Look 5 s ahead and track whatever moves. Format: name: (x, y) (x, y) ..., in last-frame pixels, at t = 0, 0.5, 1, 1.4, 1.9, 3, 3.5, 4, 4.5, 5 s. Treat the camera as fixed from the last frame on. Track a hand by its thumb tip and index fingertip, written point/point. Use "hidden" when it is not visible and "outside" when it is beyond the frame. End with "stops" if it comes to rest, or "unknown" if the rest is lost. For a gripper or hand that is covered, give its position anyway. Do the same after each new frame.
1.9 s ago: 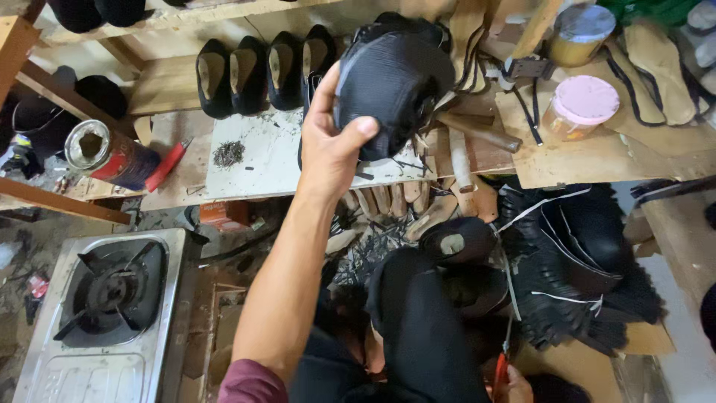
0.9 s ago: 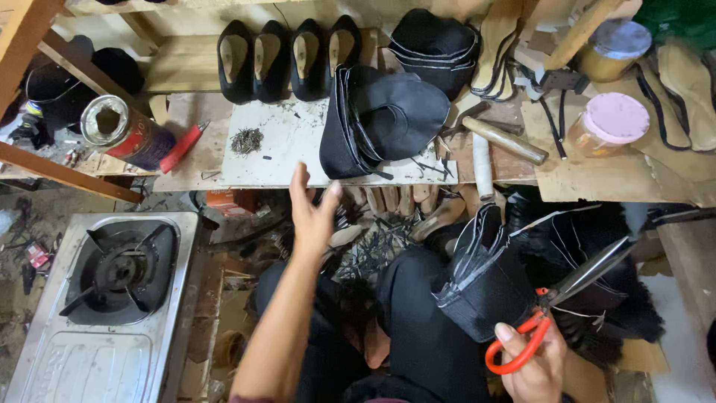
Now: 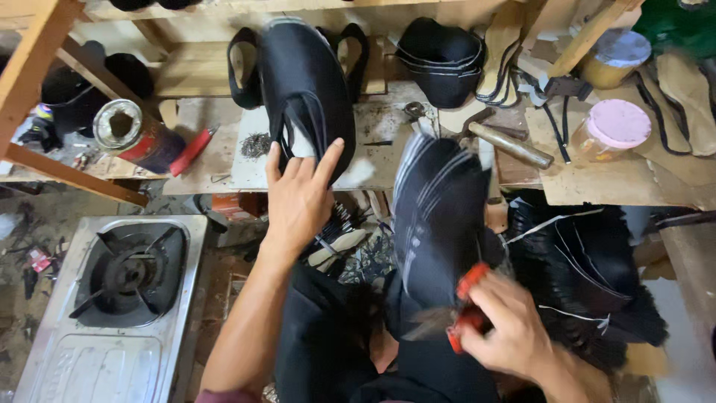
red-handled scissors: (459, 313) (422, 184) (427, 303) (411, 298) (444, 288) (445, 320) (463, 310) (430, 324) (422, 327) (418, 324)
stack of black shoe uppers: (442, 218) (407, 132) stops
stack of black shoe uppers: (308, 98) (309, 133) (311, 138) stops
single black shoe upper: hidden hidden hidden hidden (369, 320) (377, 298) (363, 287) (374, 278) (379, 297) (378, 299)
left hand: (325, 187)/(341, 139) (330, 191)/(335, 149) (382, 230)/(382, 192) (395, 193)/(387, 182) (380, 269)/(381, 250) (381, 294)/(366, 235) (375, 293)/(372, 245) (372, 287)/(350, 236) (385, 303)/(362, 249) (381, 303)/(358, 249)
right hand: (464, 319)/(465, 290) (407, 188)/(404, 161) (413, 299)/(419, 287) (403, 298)/(409, 280) (423, 293)/(424, 279) (438, 352)/(455, 310) (476, 341)/(488, 301) (429, 347)/(445, 314) (415, 346)/(422, 311) (417, 337)/(421, 309)

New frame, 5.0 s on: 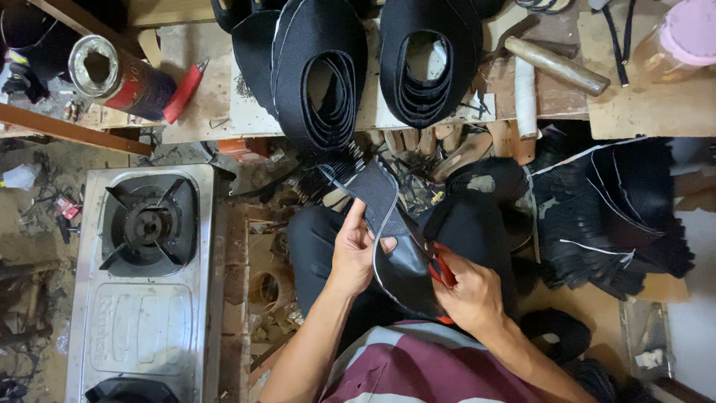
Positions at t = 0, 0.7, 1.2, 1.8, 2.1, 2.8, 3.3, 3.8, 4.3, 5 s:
red-handled scissors: (434, 260) (445, 235) (449, 264) (443, 259) (440, 256) (446, 252) (453, 241) (458, 246) (432, 247) (548, 245)
single black shoe upper: (394, 237) (415, 243) (392, 275) (398, 274) (401, 270) (356, 241) (370, 242) (362, 242) (345, 250) (387, 246)
left hand: (397, 242)/(372, 189) (395, 238)/(389, 213) (383, 239)/(372, 211) (388, 244)/(378, 216) (389, 246)/(379, 214) (379, 247)/(370, 200) (374, 254)/(371, 203) (366, 258)/(376, 210) (415, 266)/(398, 211) (389, 268)/(400, 243)
right hand: (432, 271)/(437, 246) (434, 255)/(435, 256) (440, 293)/(454, 258) (438, 284)/(448, 260) (434, 285)/(449, 262) (439, 282)/(456, 248) (458, 272)/(471, 233) (461, 277)/(471, 243) (421, 264)/(422, 272) (511, 288)/(510, 254)

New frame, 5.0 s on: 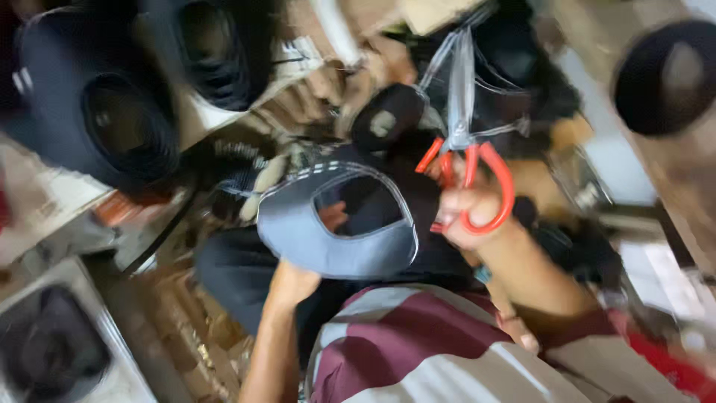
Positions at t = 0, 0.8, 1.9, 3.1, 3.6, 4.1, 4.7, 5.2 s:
red-handled scissors: (461, 148) (395, 246) (417, 228) (435, 226) (443, 241) (477, 207) (460, 156) (378, 181)
single black shoe upper: (338, 222) (436, 204) (436, 204) (436, 204) hidden hidden hidden hidden
single black shoe upper: hidden hidden hidden hidden hidden hidden (239, 254) (361, 240)
left hand: (340, 245)/(338, 217) (339, 222)/(345, 214) (348, 226)/(355, 215) (355, 219)/(362, 207) (376, 217)/(377, 202) (237, 182)/(205, 155) (274, 212)/(263, 202) (336, 224)/(334, 205)
right hand: (449, 203)/(435, 173) (382, 221)/(387, 221) (403, 228)/(408, 219) (417, 231)/(424, 219) (427, 243)/(435, 229) (442, 208)/(453, 198) (434, 176)/(442, 163) (374, 216)/(374, 200)

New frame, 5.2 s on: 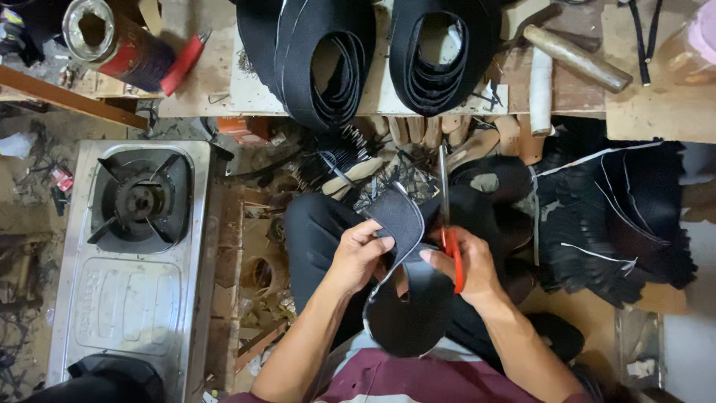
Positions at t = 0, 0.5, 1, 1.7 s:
red-handled scissors: (447, 229) (448, 260) (452, 263) (428, 263)
single black shoe upper: (403, 269) (362, 259) (390, 223) (387, 222)
left hand: (390, 242)/(398, 225) (384, 236)/(378, 209) (374, 227)/(353, 176) (378, 239)/(366, 180)
right hand: (425, 256)/(433, 243) (439, 290)/(455, 262) (450, 296)/(467, 257) (417, 279)/(430, 252)

